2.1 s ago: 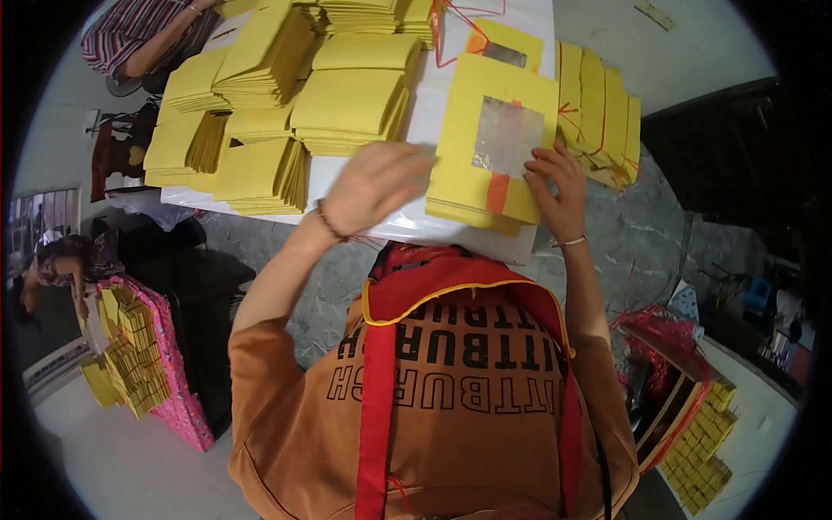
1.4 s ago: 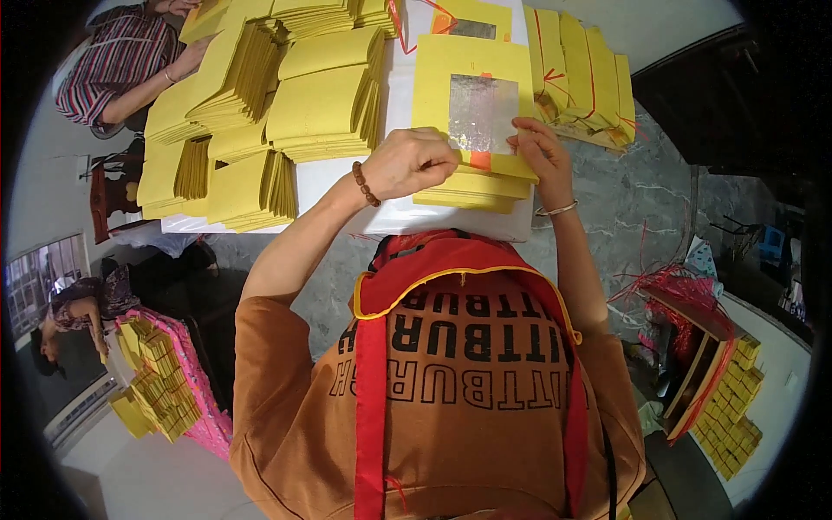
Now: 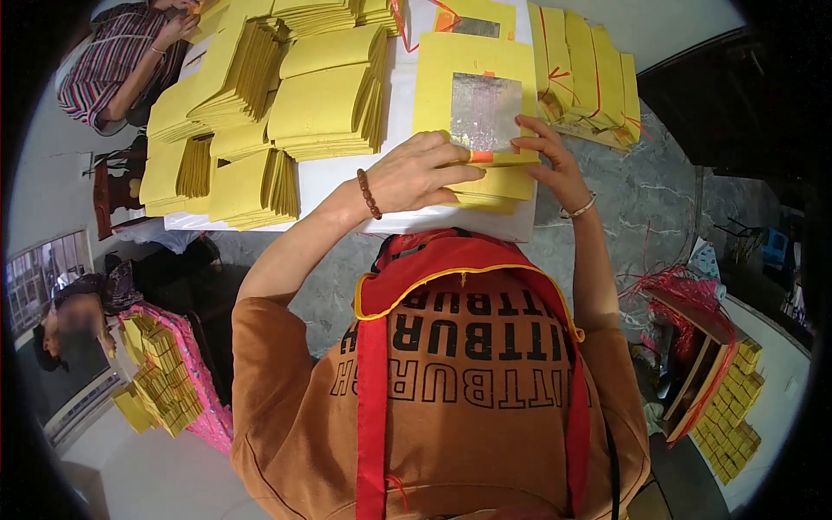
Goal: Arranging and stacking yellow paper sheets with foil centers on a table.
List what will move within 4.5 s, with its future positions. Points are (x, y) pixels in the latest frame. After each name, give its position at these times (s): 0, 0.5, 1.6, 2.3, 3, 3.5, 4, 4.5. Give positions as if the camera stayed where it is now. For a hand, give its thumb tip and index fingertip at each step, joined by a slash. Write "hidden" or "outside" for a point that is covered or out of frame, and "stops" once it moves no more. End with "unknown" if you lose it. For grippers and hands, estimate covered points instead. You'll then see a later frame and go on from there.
yellow foil paper sheet: (477, 101) (475, 101) (475, 121) (474, 122) (472, 124) (477, 117) (420, 147) (250, 181)
left hand: (453, 196)/(480, 174) (456, 171)/(464, 156) (429, 123)/(428, 120) (431, 121)/(412, 137) (487, 151)/(493, 112) (491, 175)/(499, 134) (384, 169)/(390, 137) (247, 197)/(250, 174)
right hand: (522, 171)/(514, 143) (526, 164)/(516, 148) (517, 147)/(520, 130) (518, 139)/(527, 122) (508, 143)/(515, 130) (500, 181)/(510, 143) (508, 166)/(504, 122) (282, 175)/(311, 169)

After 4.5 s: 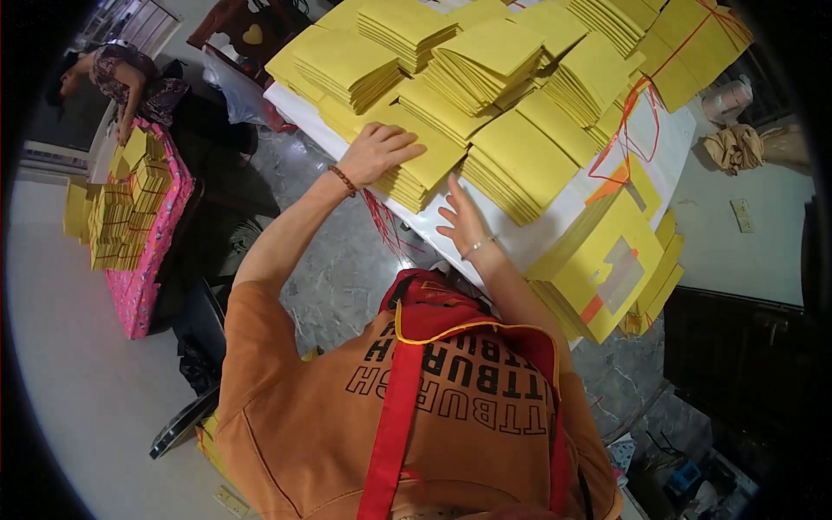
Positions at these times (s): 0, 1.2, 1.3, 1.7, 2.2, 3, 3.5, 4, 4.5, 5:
stack of folded yellow papers: (416, 166) (406, 202) (416, 209) (445, 218) (451, 206) (426, 198) (455, 201) (449, 193) (461, 198) (448, 200)
left hand: (397, 158)/(420, 144) (380, 207)/(385, 193) (384, 214)/(387, 183) (407, 238)/(423, 160) (387, 203)/(398, 140) (412, 230)/(402, 168) (431, 228)/(419, 160) (406, 197)/(412, 131) (465, 204)/(483, 166) (415, 253)/(414, 156)
right hand: (453, 177)/(452, 185) (426, 213)/(435, 188) (439, 225)/(463, 188) (444, 265)/(496, 204) (460, 250)/(468, 225) (432, 259)/(473, 177) (443, 239)/(454, 208) (441, 233)/(474, 190) (441, 228)/(479, 183) (439, 228)/(468, 190)

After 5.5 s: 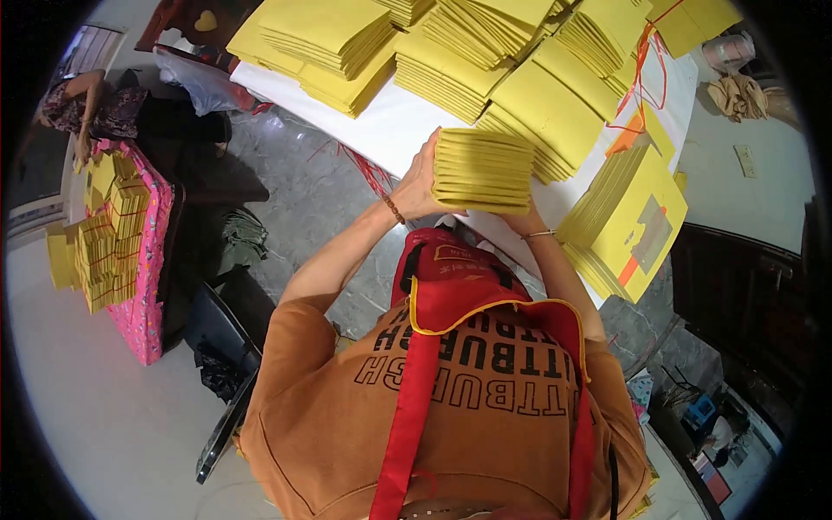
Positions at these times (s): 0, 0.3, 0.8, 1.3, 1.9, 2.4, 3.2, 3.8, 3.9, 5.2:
stack of folded yellow papers: (482, 170) (483, 176) (481, 177) (491, 187) (588, 86) (575, 68) (554, 67) (550, 68) (551, 65) (567, 62)
stack of folded yellow papers: (486, 23) (486, 23) (486, 23) (486, 23) (486, 23) (486, 23) (489, 12) (480, 22) (482, 19) (506, 7)
left hand: (460, 216)/(445, 131) (460, 228)/(436, 131) (475, 208)/(451, 140) (478, 191)/(448, 129) (571, 83)/(556, 68) (548, 106)/(515, 55) outside (476, 16)/outside (477, 15)/outside outside
right hand: (474, 204)/(485, 166) (472, 215)/(484, 168) (478, 206)/(504, 151) (504, 183)/(508, 144) (601, 86)/(598, 77) (589, 66)/(573, 64) (571, 62)/(563, 71) (568, 64)/(567, 71) (568, 63)/(566, 71) (636, 129)/(632, 115)

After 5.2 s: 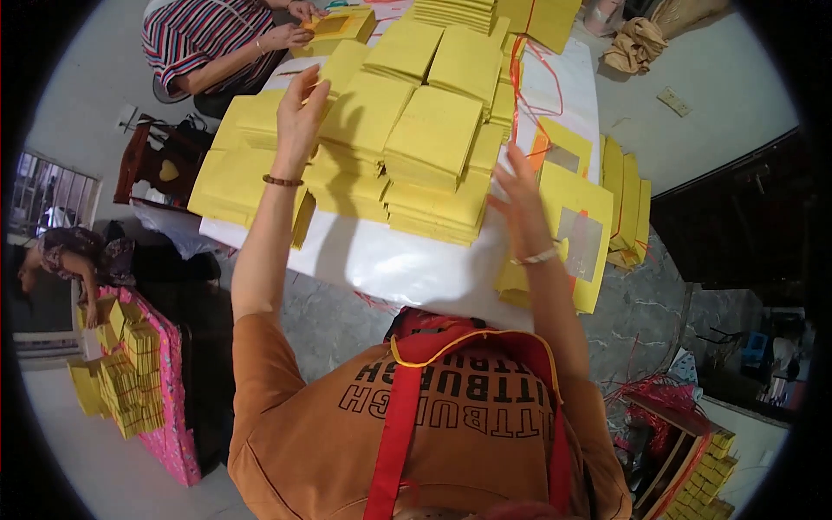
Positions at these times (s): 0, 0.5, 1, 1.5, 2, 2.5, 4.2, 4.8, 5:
stack of yellow foil papers: (566, 240) (566, 240) (547, 236) (557, 239) stops
yellow paper sheet with torn foil: (573, 238) (573, 238) (554, 232) (576, 239) (575, 239) (580, 234) (584, 269) (570, 241) (570, 241)
left hand: (327, 83)/(315, 65) (471, 260)/(475, 248) (486, 241)/(502, 243) (532, 248)/(523, 210) (545, 291)/(559, 279) (555, 277)/(551, 273) (536, 262)/(536, 253) (531, 233)/(522, 240) (531, 230)/(525, 229)
right hand: (497, 166)/(509, 147) (615, 256)/(597, 241) (585, 258)/(571, 243) (618, 272)/(617, 249) (584, 279)/(583, 276) (591, 282)/(583, 278) (583, 296)/(581, 282) (588, 265)/(590, 252) (589, 262)/(591, 251)

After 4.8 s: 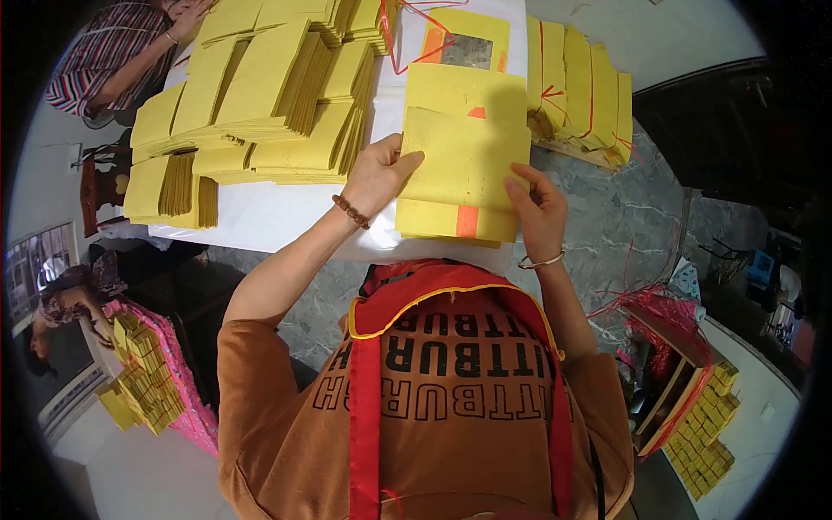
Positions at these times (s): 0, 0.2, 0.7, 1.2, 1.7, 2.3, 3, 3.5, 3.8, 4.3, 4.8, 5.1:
yellow paper sheet with torn foil: (465, 159) (465, 158) (468, 160) (465, 161) (463, 161) (306, 226) stops
left hand: (417, 156)/(413, 165) (416, 152)/(413, 151) (465, 168)/(470, 134) (474, 192)/(484, 154) (462, 193)/(487, 162) (301, 244)/(300, 217) (334, 236)/(334, 220) (446, 225)/(448, 212) (444, 210)/(440, 204) (440, 208)/(439, 205) stops
right hand: (505, 183)/(510, 166) (507, 179)/(511, 164) (505, 178)/(510, 164) (460, 233)/(476, 192) (531, 202)/(533, 159) (555, 175)/(552, 155) (491, 200)/(491, 177) (498, 188)/(490, 182) (509, 180)/(492, 181) (524, 174)/(497, 174) (557, 172)/(502, 165) (503, 197)/(495, 179)

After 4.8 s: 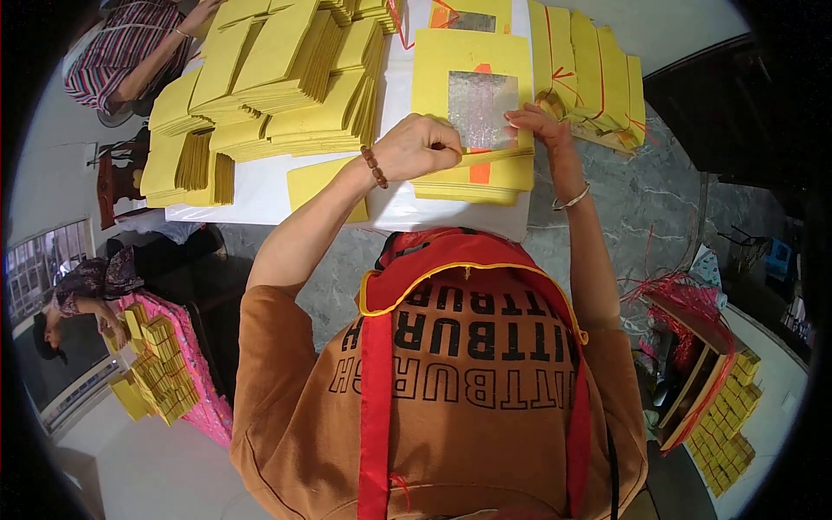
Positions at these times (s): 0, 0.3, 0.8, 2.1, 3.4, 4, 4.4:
yellow foil paper sheet: (473, 97) (473, 95) (481, 156) (476, 119) (477, 109) (331, 190) (336, 191)
left hand: (454, 160)/(453, 159) (453, 156)/(452, 156) (413, 162)/(440, 145) (436, 120)/(425, 109) (492, 146)/(497, 106) (334, 211)/(341, 185) (341, 226)/(352, 188)
right hand: (566, 122)/(512, 122) (516, 153)/(506, 136) (528, 179)/(520, 167) (513, 130)/(525, 110) (539, 149)/(555, 110) (528, 143)/(525, 120) (525, 145)/(521, 129)

